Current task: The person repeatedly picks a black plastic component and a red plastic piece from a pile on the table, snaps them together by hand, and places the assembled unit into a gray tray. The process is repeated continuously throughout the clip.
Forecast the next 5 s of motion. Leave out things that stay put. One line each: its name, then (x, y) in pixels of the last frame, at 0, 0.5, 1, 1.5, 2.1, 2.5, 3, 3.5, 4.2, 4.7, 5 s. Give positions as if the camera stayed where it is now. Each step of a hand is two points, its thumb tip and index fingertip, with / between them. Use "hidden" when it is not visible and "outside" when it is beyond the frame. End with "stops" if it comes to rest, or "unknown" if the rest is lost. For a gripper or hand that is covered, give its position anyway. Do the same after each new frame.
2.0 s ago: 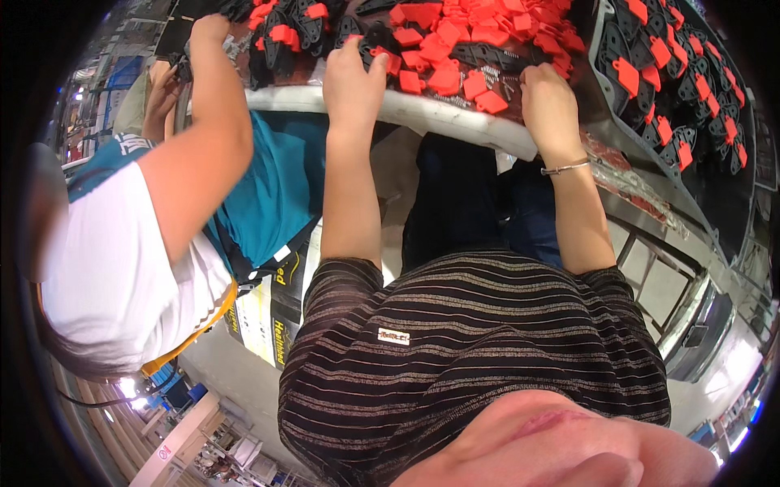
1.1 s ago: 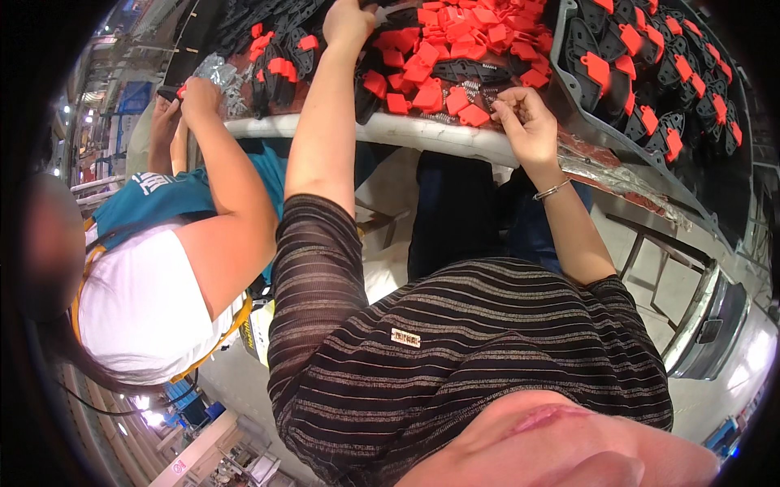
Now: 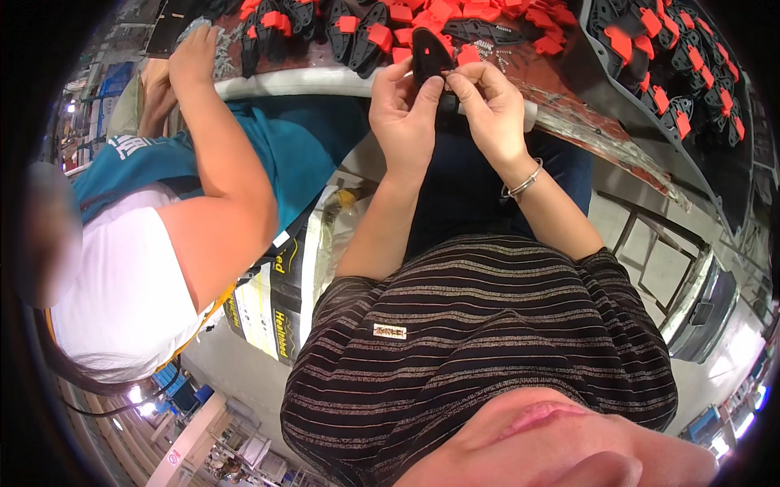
black plastic plate: (434, 71) (411, 68) (433, 73) (458, 77) (494, 92) (503, 91) (378, 25) (379, 5) (374, 23) (371, 37) (371, 37)
small metal spring: (447, 75) (428, 65) (448, 63) (470, 66) hidden hidden hidden hidden hidden hidden hidden
red plastic tab: hidden hidden (498, 50) (502, 74) (518, 110) (507, 113) (394, 42) hidden hidden (378, 26) (378, 26)
black plastic plate: hidden hidden hidden hidden hidden hidden hidden hidden hidden outside (463, 31)
small metal spring: hidden hidden hidden hidden hidden hidden hidden hidden (500, 62) (495, 57) (490, 48)
left hand: (438, 79)/(418, 60) (413, 63)/(397, 56) (425, 61)/(417, 55) (450, 65)/(424, 53) (493, 90)/(480, 57) (509, 106)/(488, 54) (385, 31)/(363, 13) (381, 14)/outside outside outside (458, 25)/(457, 11)
right hand: (451, 77)/(454, 78) (440, 15)/outside (504, 51)/(491, 32) (498, 80)/(516, 44) (503, 39)/(483, 7) (515, 35)/(487, 53) (520, 42)/(517, 41) (504, 71)/(505, 64) (503, 71)/(508, 65) (506, 62)/(511, 59) (503, 54)/(503, 47)

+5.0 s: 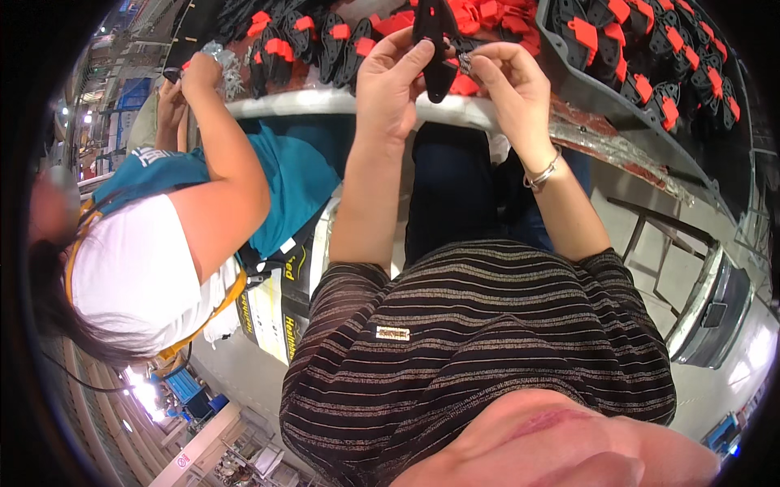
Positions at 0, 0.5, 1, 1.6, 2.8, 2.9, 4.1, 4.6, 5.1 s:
black plastic plate: (435, 46) (442, 80) (424, 106) (422, 99) (413, 94) (413, 94) (412, 86) (437, 95) (441, 98)
small metal spring: (463, 60) (459, 83) (434, 105) (432, 94) (432, 92) (432, 92) hidden hidden hidden
red plastic tab: hidden hidden hidden hidden (457, 92) (457, 92) (442, 95) (461, 116) (445, 104)
left hand: (429, 42)/(429, 29) (437, 82)/(427, 69) (422, 114)/(414, 103) (419, 105)/(420, 96) (424, 99)/(415, 90) (424, 99)/(415, 89) (426, 101)/(423, 82) (452, 112)/(448, 90) (450, 113)/(437, 82)
right hand: (475, 64)/(476, 57) (464, 85)/(469, 78) (437, 113)/(441, 110) (438, 99)/(434, 99) (461, 103)/(465, 86) (461, 105)/(464, 87) (444, 97)/(450, 86) (444, 56)/(426, 36) (440, 50)/(430, 65)

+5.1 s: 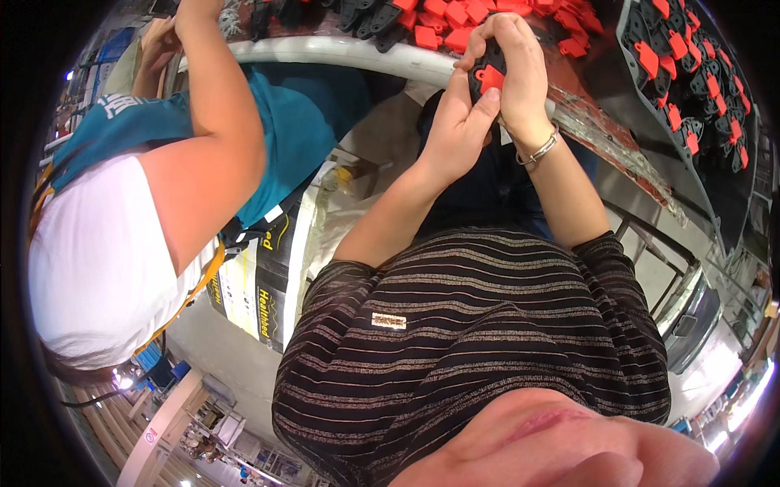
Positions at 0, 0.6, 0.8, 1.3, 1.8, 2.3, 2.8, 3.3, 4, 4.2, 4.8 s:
black plastic plate: (487, 73) (420, 4) (405, 8) (405, 1) (423, 1) hidden hidden hidden hidden hidden hidden
red plastic tab: (491, 80) outside outside hidden hidden hidden hidden hidden hidden hidden hidden
stack of black and red latch assemblies: hidden (362, 12) (374, 6) outside outside outside outside outside (477, 26) (550, 45) (734, 152)
left hand: (494, 92)/(482, 54) (332, 0)/(323, 2) outside outside outside (353, 5)/outside outside outside (432, 31)/outside (511, 40)/(573, 14) unknown
right hand: (505, 23)/(486, 35) outside (401, 4)/outside outside outside outside outside (368, 8)/outside (476, 95)/outside (540, 134)/(625, 34) unknown

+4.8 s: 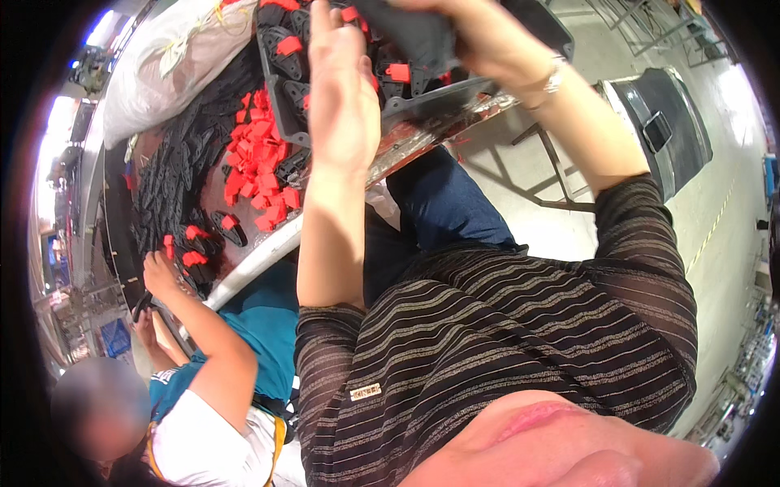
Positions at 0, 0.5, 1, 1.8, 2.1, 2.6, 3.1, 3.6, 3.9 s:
stack of black and red latch assemblies: (412, 30) (512, 33) (497, 41) (484, 51) (457, 48) stops
left hand: (285, 65)/(320, 14) (399, 72)/(366, 36) (407, 82)/(377, 42) (385, 86)/(370, 52) (310, 200)/(302, 190) (280, 247)/(274, 240) (228, 179)/(221, 174) (254, 153)/(236, 148) (258, 157)/(246, 145)
right hand: outside (502, 9)/(493, 16) (478, 24)/(469, 39) (475, 16)/(475, 46) (455, 42)/(442, 21) (317, 168)/(316, 160) (327, 168)/(322, 168) stops

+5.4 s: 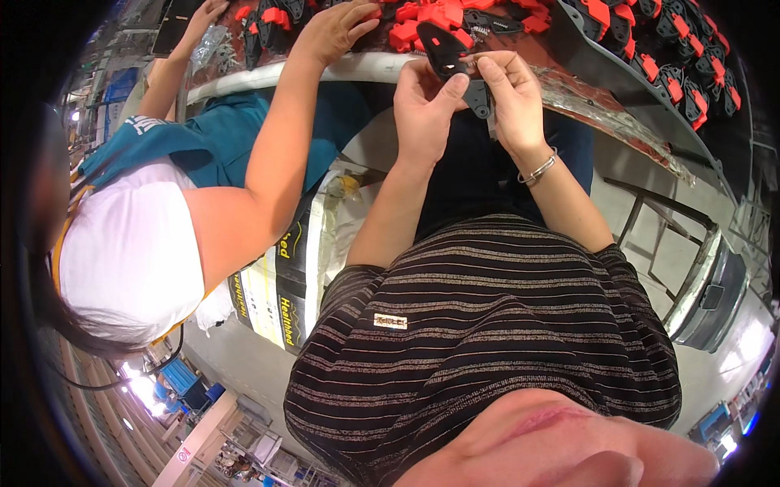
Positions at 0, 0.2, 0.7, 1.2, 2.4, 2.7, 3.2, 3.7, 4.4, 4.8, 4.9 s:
black plastic plate: (453, 68) (448, 70) (408, 69) (416, 61) (459, 63) (459, 63) (459, 60) (462, 62) (384, 18) hidden hidden
small metal spring: (467, 60) (462, 65) (420, 58) (432, 54) hidden hidden hidden hidden hidden hidden hidden
red plastic tab: hidden hidden (464, 43) (460, 56) (488, 81) (483, 87) (476, 85) (473, 80) (398, 30) hidden hidden
left hand: (463, 75)/(444, 69) (458, 79)/(441, 71) (417, 69)/(403, 59) (427, 60)/(407, 49) (471, 74)/(465, 52) (463, 73)/(463, 57) (452, 72)/(462, 59) (470, 79)/(458, 51) (394, 18)/(374, 2) outside outside
right hand: (485, 62)/(477, 58) (475, 66)/(467, 64) (458, 46)/(476, 27) (460, 53)/(458, 46) (474, 7)/(453, 16) (481, 24)/(450, 31) (476, 20)/(448, 36) (476, 21)/(452, 35) (510, 52)/(510, 43) stops

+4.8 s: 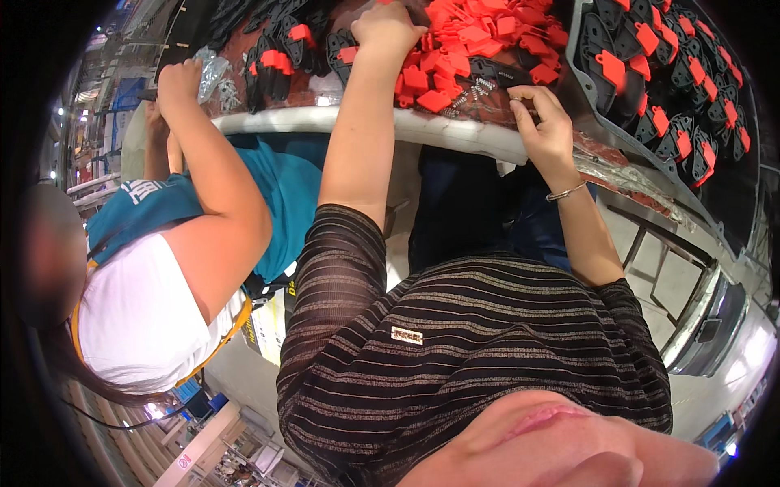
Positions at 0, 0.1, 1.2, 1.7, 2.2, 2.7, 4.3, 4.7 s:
black plastic plate: hidden hidden (444, 113) (451, 116) (444, 113) (414, 95) (462, 131) (473, 127)
small metal spring: hidden hidden (471, 104) (466, 109) (458, 108) (432, 90) hidden hidden
left hand: (425, 28)/(397, 17) (433, 19)/(415, 5) (460, 132)/(447, 107) (465, 137)/(451, 110) (456, 132)/(447, 107) (425, 107)/(413, 88) (475, 144)/(476, 119) (489, 157)/(468, 105)
right hand: (517, 104)/(514, 92) (514, 104)/(512, 93) (487, 111)/(483, 99) (478, 116)/(473, 107) (463, 111)/(459, 106) (477, 33)/(485, 26) (507, 77)/(458, 65) (480, 85)/(456, 89)

